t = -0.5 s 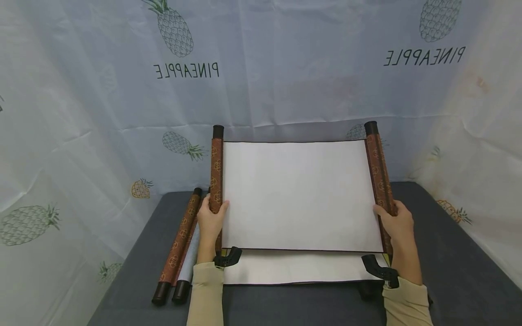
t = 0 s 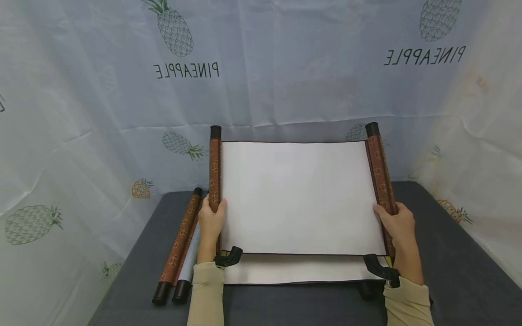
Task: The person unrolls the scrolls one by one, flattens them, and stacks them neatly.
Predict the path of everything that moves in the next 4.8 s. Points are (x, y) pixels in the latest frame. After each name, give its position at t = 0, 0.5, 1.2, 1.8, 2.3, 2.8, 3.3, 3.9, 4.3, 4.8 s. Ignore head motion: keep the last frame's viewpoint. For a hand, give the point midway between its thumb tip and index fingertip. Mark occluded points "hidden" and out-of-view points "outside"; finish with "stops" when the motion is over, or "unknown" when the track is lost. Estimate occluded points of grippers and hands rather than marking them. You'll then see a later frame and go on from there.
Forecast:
brown patterned scroll with white paper: (299, 197) (300, 197) (302, 193) (302, 193) (304, 192) (303, 193) (305, 194) (308, 195) (311, 198) (316, 200)
right hand: (388, 206) (393, 207) (397, 208) (399, 207) (403, 206) (405, 206) (410, 205) (417, 205) (422, 207) (426, 206)

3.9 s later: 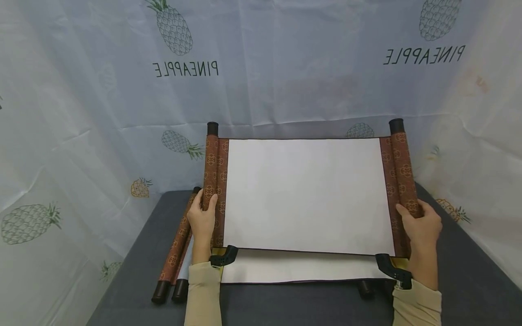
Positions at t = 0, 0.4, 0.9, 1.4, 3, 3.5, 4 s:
brown patterned scroll with white paper: (308, 194) (310, 198) (315, 199) (318, 199) (322, 231) (320, 229) hidden
left hand: (207, 193) (210, 193) (218, 196) (221, 199) (231, 231) (226, 227) unknown
right hand: (417, 204) (421, 206) (425, 206) (427, 201) (426, 229) (423, 228) unknown

